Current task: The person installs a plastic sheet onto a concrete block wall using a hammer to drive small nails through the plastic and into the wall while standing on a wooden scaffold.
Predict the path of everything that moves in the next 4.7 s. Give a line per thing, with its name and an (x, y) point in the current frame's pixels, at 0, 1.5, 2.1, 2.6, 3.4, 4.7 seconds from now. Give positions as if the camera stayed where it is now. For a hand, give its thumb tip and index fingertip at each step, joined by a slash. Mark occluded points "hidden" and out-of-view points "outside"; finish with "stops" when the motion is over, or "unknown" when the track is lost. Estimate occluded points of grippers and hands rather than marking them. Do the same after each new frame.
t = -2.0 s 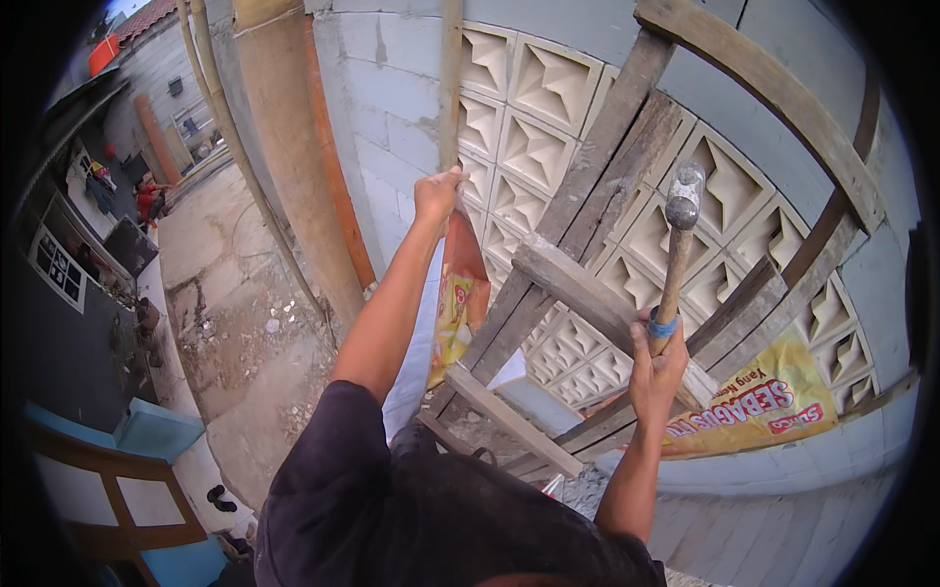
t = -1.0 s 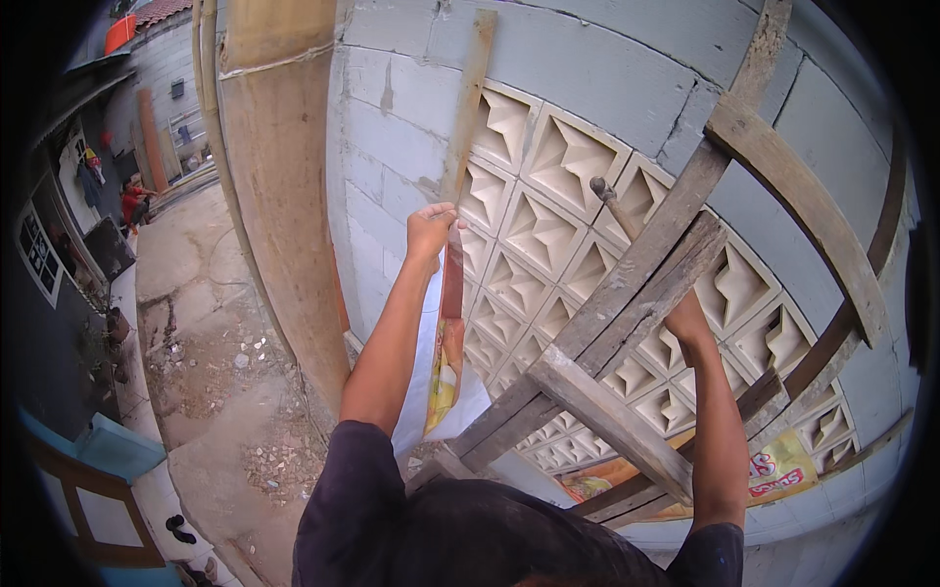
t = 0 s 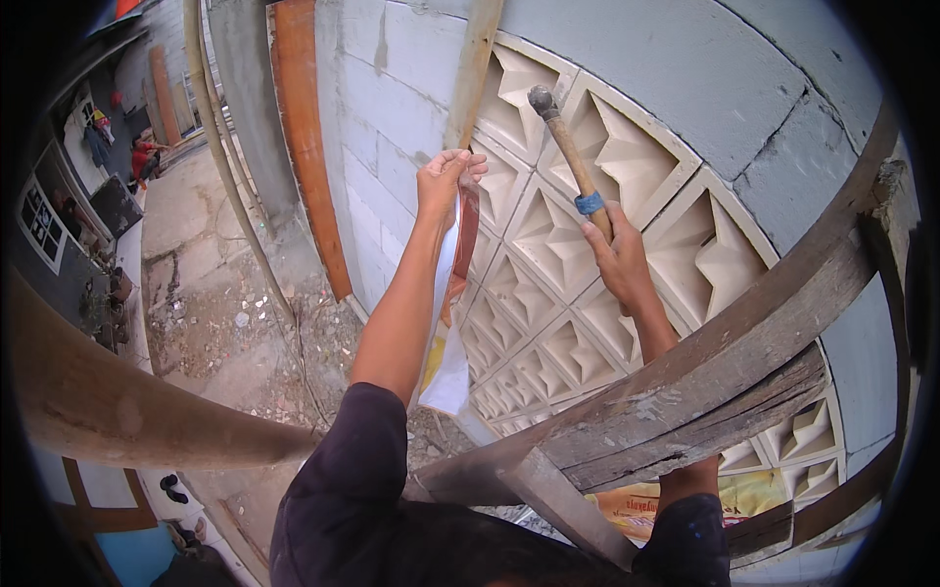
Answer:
wooden-handled hammer with blue band: (576, 169) (506, 181) (550, 187) (546, 186) (543, 192) (487, 160)
yellow and orange printed plastic banner: (452, 301) (473, 320) (469, 260) (392, 321) (468, 299) (399, 315)
left hand: (467, 151)/(469, 154) (460, 142)/(463, 132) (453, 139)/(453, 141) (466, 116)/(471, 126) (463, 122)/(467, 124) (472, 132)/(468, 132)
right hand: (587, 224)/(597, 210) (535, 231)/(546, 216) (563, 246)/(573, 227) (553, 245)/(564, 225) (548, 251)/(556, 237) (530, 208)/(535, 176)

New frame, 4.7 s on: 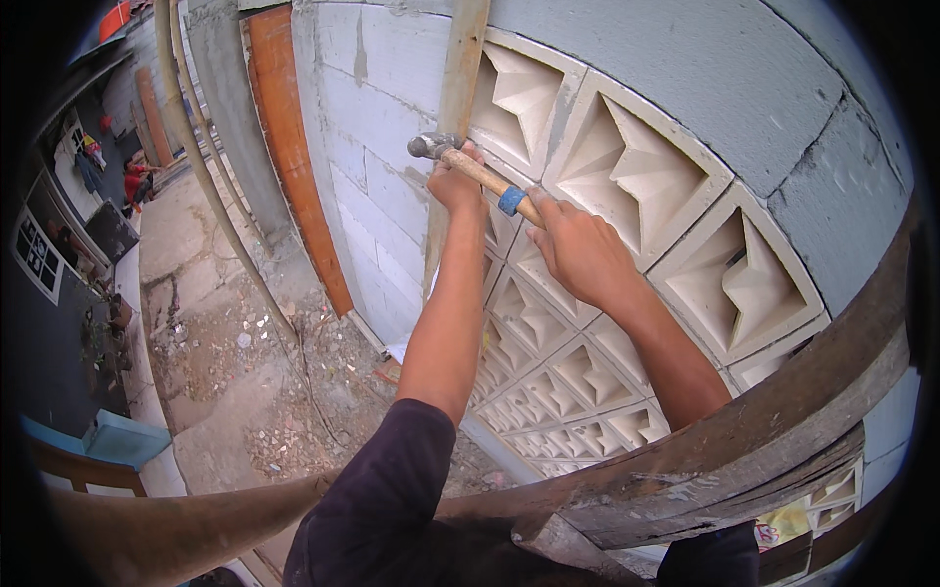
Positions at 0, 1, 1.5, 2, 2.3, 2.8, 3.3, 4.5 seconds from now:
wooden-handled hammer with blue band: (486, 179) (482, 170) (486, 167) (482, 166) (475, 184) (472, 191) (486, 183) (546, 257)
yellow and orange printed plastic banner: (399, 349) (435, 282) (431, 284) (472, 280) (467, 291) (472, 295) (469, 300) (415, 279)
left hand: (467, 144)/(462, 143) (468, 145)/(455, 148) (467, 150)/(448, 153) (465, 164)/(461, 154) (455, 162)/(446, 160) (468, 162)/(457, 162) (459, 163)/(449, 163) (439, 285)/(426, 295)
right hand: (537, 232)/(541, 195) (532, 218)/(532, 186) (534, 214)/(541, 192) (531, 214)/(534, 184) (527, 229)/(529, 195) (524, 239)/(522, 201) (544, 232)/(541, 206) (546, 319)/(555, 302)

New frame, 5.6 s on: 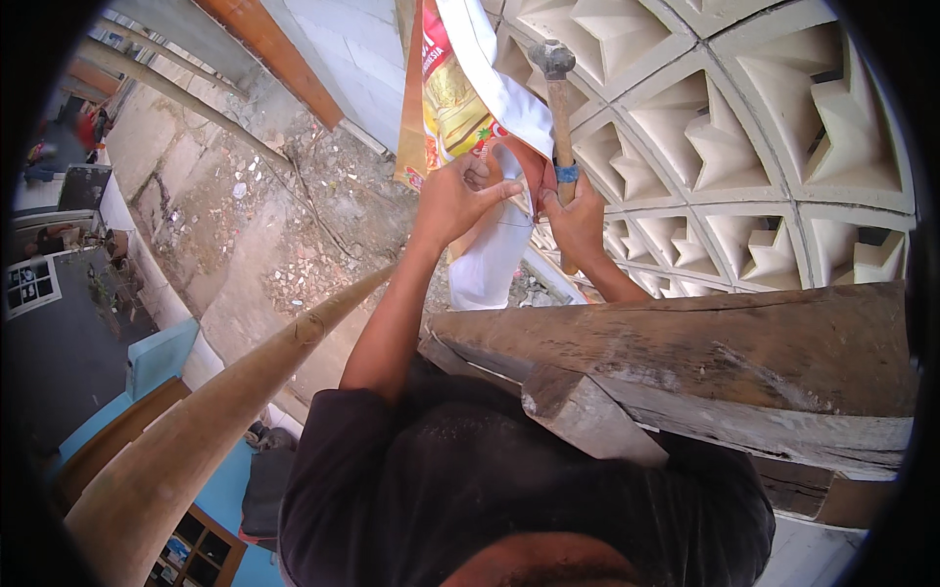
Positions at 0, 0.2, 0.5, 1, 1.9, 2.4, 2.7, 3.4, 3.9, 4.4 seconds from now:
wooden-handled hammer with blue band: (562, 147) (559, 160) (572, 171) (549, 146) (828, 320) (742, 583) (724, 466) (626, 237) (604, 226) (733, 339)
yellow and orange printed plastic banner: (482, 139) (482, 146) (469, 162) (472, 155) (455, 137) (582, 275) (604, 288) (587, 303) (589, 307) (637, 311)
left hand: (512, 175)/(492, 178) (537, 204)/(524, 202) (504, 208)/(516, 213) (539, 217)/(542, 216) (540, 175)/(543, 187) (618, 210)/(613, 223) (643, 223)/(636, 236) (637, 228)/(639, 237) (662, 260)/(620, 259) (624, 220)/(597, 238)
right hand: (545, 189)/(555, 179) (549, 210)/(558, 195) (546, 218)/(554, 207) (587, 207)/(590, 190) (761, 431)/(794, 410) (721, 543)/(734, 531) (704, 450)/(702, 449) (598, 282)/(595, 260) (591, 275)/(588, 253) (695, 339)/(693, 342)

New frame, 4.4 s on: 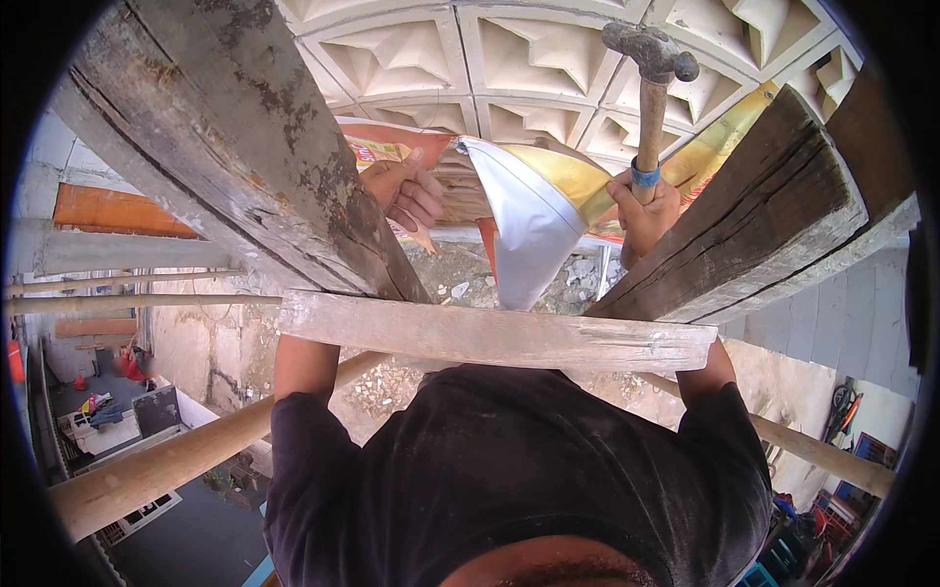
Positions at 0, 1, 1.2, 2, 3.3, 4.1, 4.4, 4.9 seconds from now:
wooden-handled hammer with blue band: (648, 147) (463, 165) (474, 159) (491, 149) (541, 165) (662, 72) (637, 88) (669, 68)
yellow and orange printed plastic banner: (514, 205) (450, 244) (454, 234) (452, 167) (477, 203) (519, 158) (509, 154) (498, 169)
left hand: (423, 155)/(434, 183) (418, 226)/(378, 226) (415, 238)/(389, 228) (470, 208)/(458, 183) (433, 176)/(429, 178) (462, 117)/(463, 97) (452, 91)/(447, 82) (457, 111)/(475, 100)
right hand: (608, 181)/(612, 186) (464, 208)/(471, 210) (474, 205)/(479, 207) (491, 207)/(495, 207) (575, 198)/(579, 187) (663, 127)/(669, 118) (642, 136)/(652, 138) (653, 119)/(661, 120)

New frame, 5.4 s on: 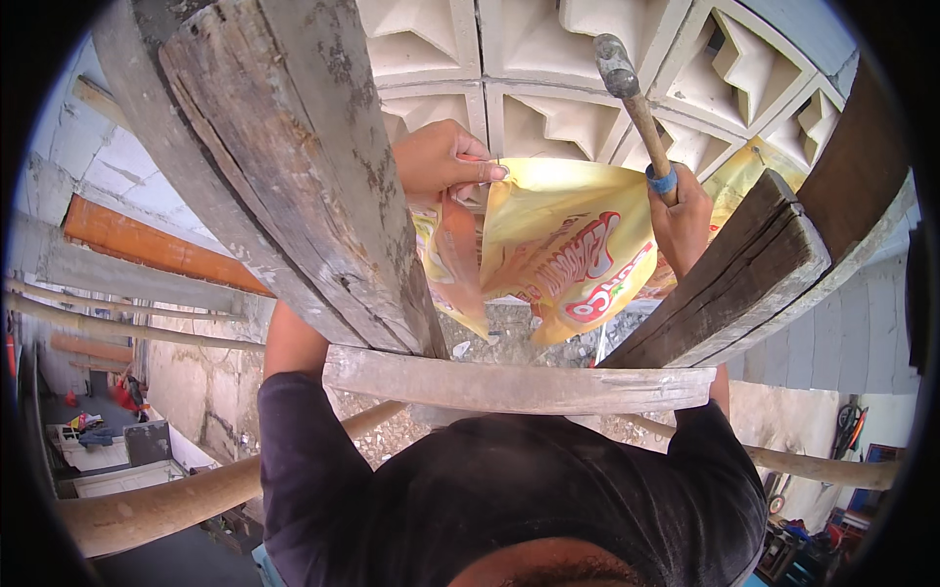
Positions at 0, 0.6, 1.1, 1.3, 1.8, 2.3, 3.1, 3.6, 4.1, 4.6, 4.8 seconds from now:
wooden-handled hammer with blue band: (649, 139) (586, 122) (482, 122) (496, 136) (554, 56) (558, 27) (615, 149) (576, 214) stops
yellow and orange printed plastic banner: (514, 242) (514, 229) (515, 245) (522, 244) (521, 229) (522, 198) (510, 200) (500, 214) stops
left hand: (499, 180)/(476, 194) (492, 128)/(476, 152) (486, 160)/(495, 151) (500, 166)/(501, 162) (507, 142)/(505, 105) (509, 89)/(524, 59) (507, 103)/(514, 85) (510, 114)/(521, 92) (510, 126)/(528, 102) (512, 112)/(523, 95) (512, 112)/(524, 95)
right hand: (652, 177)/(662, 176) (581, 166)/(589, 144) (514, 160)/(525, 132) (537, 167)/(539, 137) (536, 124)/(552, 107) (539, 87)/(561, 71) (602, 198)/(625, 178) (582, 249)/(601, 214) stops

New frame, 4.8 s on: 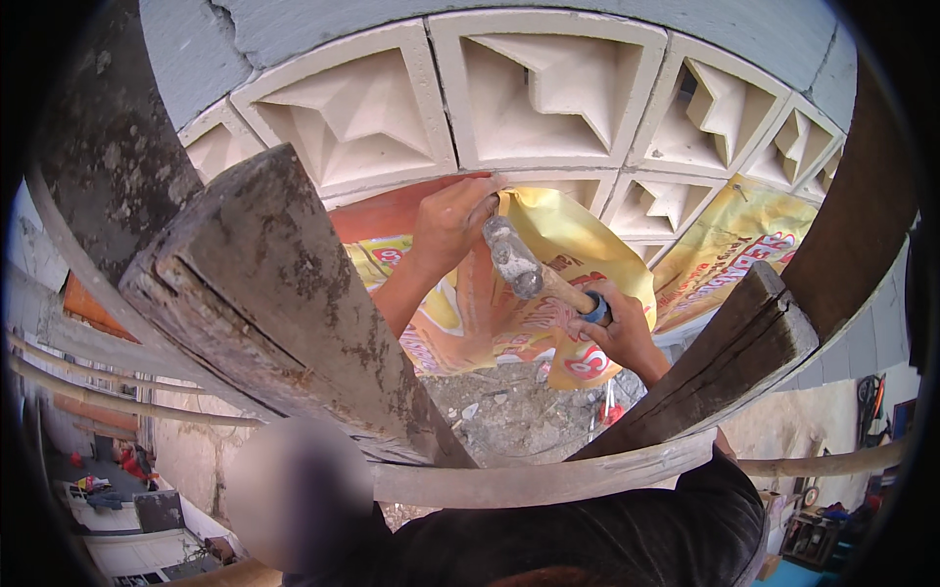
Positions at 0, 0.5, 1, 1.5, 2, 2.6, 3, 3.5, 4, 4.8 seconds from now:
wooden-handled hammer with blue band: (562, 291) (560, 290) (611, 242) (567, 277) (554, 256) (575, 286) (570, 279) (564, 271) (571, 263) (655, 330)
yellow and orange printed plastic banner: (488, 298) (480, 296) (494, 283) (488, 287) (485, 291) (486, 285) (486, 284) (483, 286) (497, 292) (597, 318)
left hand: (490, 198)/(500, 180) (487, 193)/(492, 172) (478, 192)/(490, 173) (483, 185)/(492, 165) (481, 185)/(481, 172) (480, 188)/(478, 181) (476, 186)/(473, 180) (475, 187)/(471, 183) (470, 181)/(465, 178) (369, 249)/(372, 241)
right hand: (570, 328)/(584, 291) (588, 310)/(593, 278) (581, 263)/(600, 241) (563, 296)/(581, 270) (557, 289)/(580, 263) (567, 294)/(583, 274) (567, 287)/(583, 265) (572, 285)/(585, 262) (585, 288)/(595, 263) (645, 323)/(642, 321)

